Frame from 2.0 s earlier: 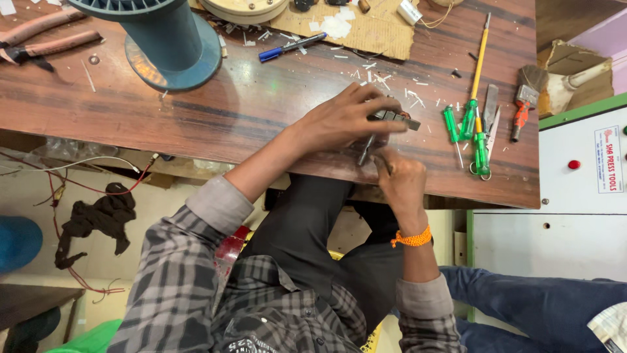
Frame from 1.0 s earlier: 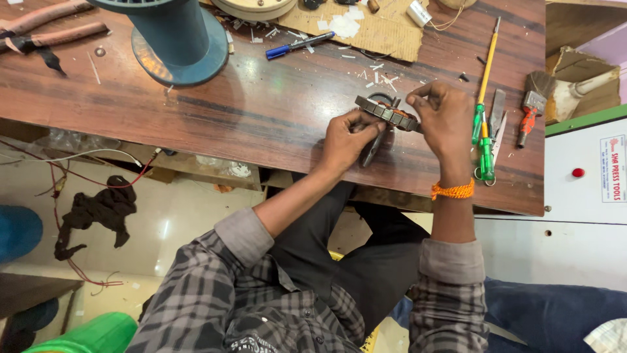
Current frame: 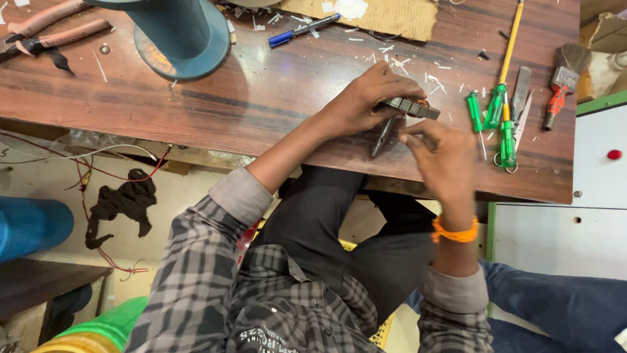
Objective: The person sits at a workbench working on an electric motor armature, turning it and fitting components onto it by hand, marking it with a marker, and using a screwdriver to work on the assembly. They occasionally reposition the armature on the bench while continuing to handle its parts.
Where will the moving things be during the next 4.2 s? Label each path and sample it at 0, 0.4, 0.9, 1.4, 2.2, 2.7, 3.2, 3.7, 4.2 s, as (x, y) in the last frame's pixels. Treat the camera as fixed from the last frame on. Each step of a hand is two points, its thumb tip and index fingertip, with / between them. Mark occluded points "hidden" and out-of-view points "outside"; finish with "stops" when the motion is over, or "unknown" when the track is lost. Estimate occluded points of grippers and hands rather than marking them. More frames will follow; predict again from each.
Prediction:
motor armature with copper windings: (407, 106) (409, 102) (398, 97) (409, 105) (408, 102) (401, 99) (400, 99) (411, 107) (408, 104)
left hand: (398, 114)/(421, 90) (388, 130)/(397, 126) (392, 122)/(387, 115) (405, 123)/(418, 90) (392, 116)/(430, 88) (386, 133)/(388, 124) (396, 115)/(396, 116) (404, 110)/(441, 79) (397, 119)/(430, 105)
right hand: (406, 137)/(409, 133) (397, 161)/(399, 156) (414, 88)/(418, 86) (449, 90)/(452, 91) (395, 139)/(400, 137) (424, 145)/(427, 140) (427, 84)/(430, 80) (473, 107)/(473, 107) (399, 140)/(405, 138)

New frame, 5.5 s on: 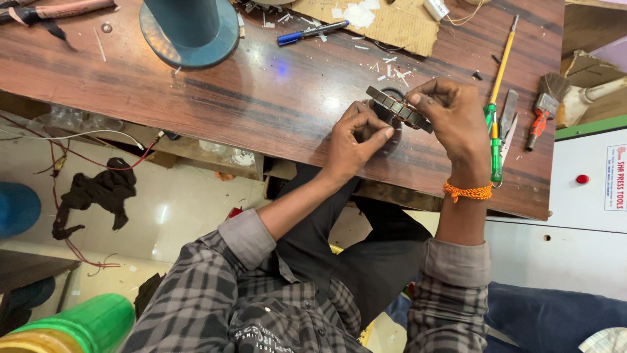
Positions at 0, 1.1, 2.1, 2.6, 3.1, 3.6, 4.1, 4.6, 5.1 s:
motor armature with copper windings: (399, 109) (406, 117) (401, 112) (399, 112) (410, 120) (408, 119) (407, 117) (397, 110) (401, 112)
left hand: (390, 132)/(385, 132) (398, 129)/(427, 84) (391, 141)/(389, 132) (395, 129)/(389, 127) (403, 127)/(444, 91) (398, 132)/(421, 106) (386, 134)/(400, 133) (391, 135)/(380, 129) (397, 134)/(384, 133)
right hand: (411, 96)/(411, 97) (439, 141)/(439, 136) (426, 141)/(432, 141) (430, 96)/(432, 96) (457, 116)/(457, 118) (400, 149)/(406, 146) (387, 179)/(387, 173) (422, 111)/(426, 112) (427, 100)/(430, 99)

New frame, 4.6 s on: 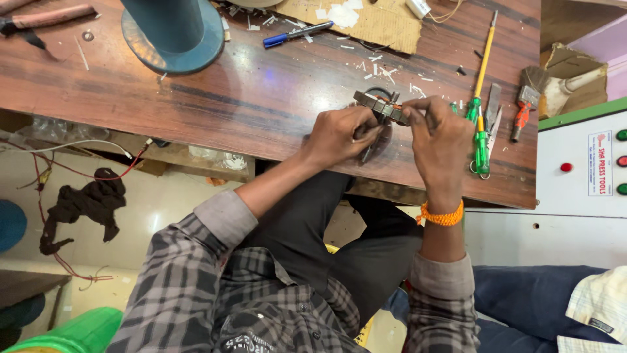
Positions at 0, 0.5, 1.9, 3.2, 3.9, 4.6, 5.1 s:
motor armature with copper windings: (384, 108) (388, 109) (395, 118) (389, 113) (396, 120) (393, 116) (385, 109)
left hand: (379, 132)/(369, 127) (385, 131)/(373, 131) (375, 137)/(398, 128) (383, 126)/(377, 126) (383, 129)/(404, 105) (374, 138)/(383, 134) (376, 137)/(374, 131)
right hand: (409, 108)/(412, 108) (413, 96)/(416, 95) (386, 150)/(387, 146) (419, 92)/(422, 92) (410, 143)/(411, 138) (379, 180)/(379, 172) (413, 107)/(417, 108)

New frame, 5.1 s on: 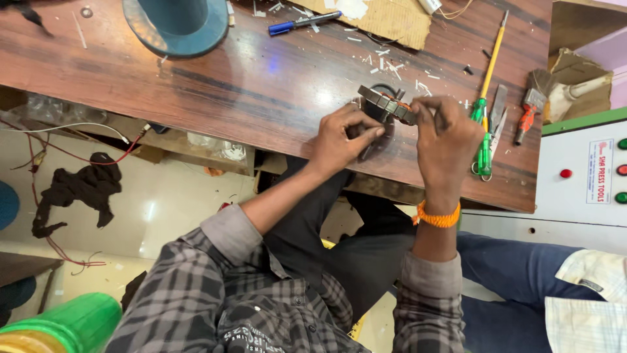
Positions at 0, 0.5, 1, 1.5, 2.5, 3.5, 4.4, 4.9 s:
motor armature with copper windings: (389, 105) (393, 109) (399, 116) (398, 116) (385, 107) (397, 115) (390, 111) (385, 108)
left hand: (379, 133)/(377, 126) (387, 120)/(385, 120) (390, 125)/(427, 90) (374, 118)/(414, 121) (380, 128)/(373, 125) (385, 126)/(417, 88) (368, 133)/(379, 127) (376, 128)/(372, 126)
right hand: (419, 104)/(422, 105) (430, 94)/(433, 93) (450, 136)/(451, 133) (381, 152)/(383, 150) (410, 102)/(413, 101) (412, 145)/(414, 141) (409, 170)/(414, 163) (408, 96)/(411, 94)

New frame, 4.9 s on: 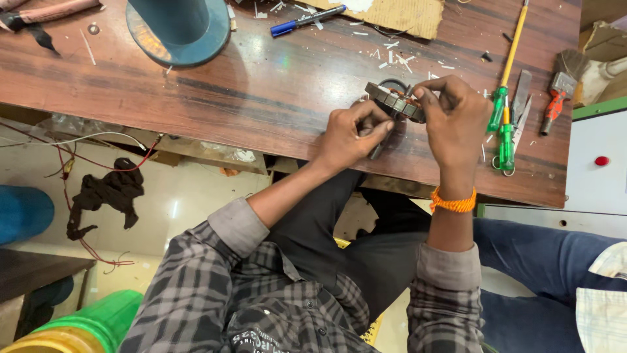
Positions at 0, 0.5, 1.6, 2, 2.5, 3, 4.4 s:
motor armature with copper windings: (397, 103) (403, 105) (409, 112) (410, 112) (392, 103) (401, 106) (403, 104)
left hand: (388, 125)/(383, 123) (395, 130)/(387, 130) (395, 123)/(413, 100) (389, 133)/(414, 134) (390, 137)/(392, 128) stops
right hand: (420, 89)/(424, 87) (430, 86)/(432, 81) (420, 146)/(419, 142) (394, 163)/(393, 156) (416, 111)/(420, 107) (429, 89)/(429, 88) (425, 158)/(427, 151)

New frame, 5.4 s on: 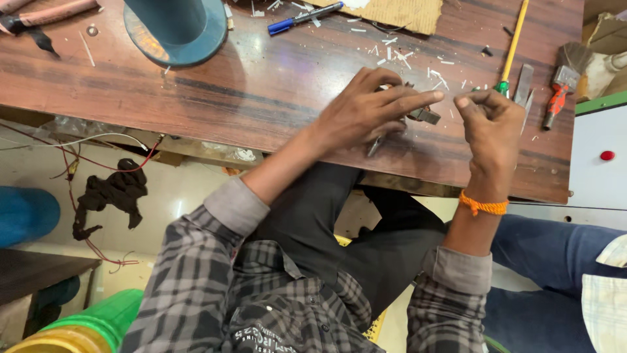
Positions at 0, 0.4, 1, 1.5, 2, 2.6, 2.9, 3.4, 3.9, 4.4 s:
motor armature with copper windings: (409, 110) (408, 108) (403, 102) (395, 99) (402, 102) (409, 109) (407, 108) (393, 100) (402, 102) (408, 109)
left hand: (402, 126)/(434, 97) (393, 118)/(421, 84) (379, 130)/(393, 121) (389, 119)/(381, 120) (402, 128)/(413, 108) (396, 118)/(422, 86) (387, 127)/(402, 122) (395, 126)/(390, 122) (393, 117)/(386, 116) (400, 119)/(430, 77)
right hand: (457, 100)/(459, 101) (410, 142)/(411, 137) (414, 158)/(416, 148) (418, 86)/(421, 82) (452, 96)/(453, 97) (403, 146)/(408, 143) (394, 151)/(398, 148) (416, 99)/(420, 94) (435, 88)/(439, 88) (449, 117)/(448, 116)

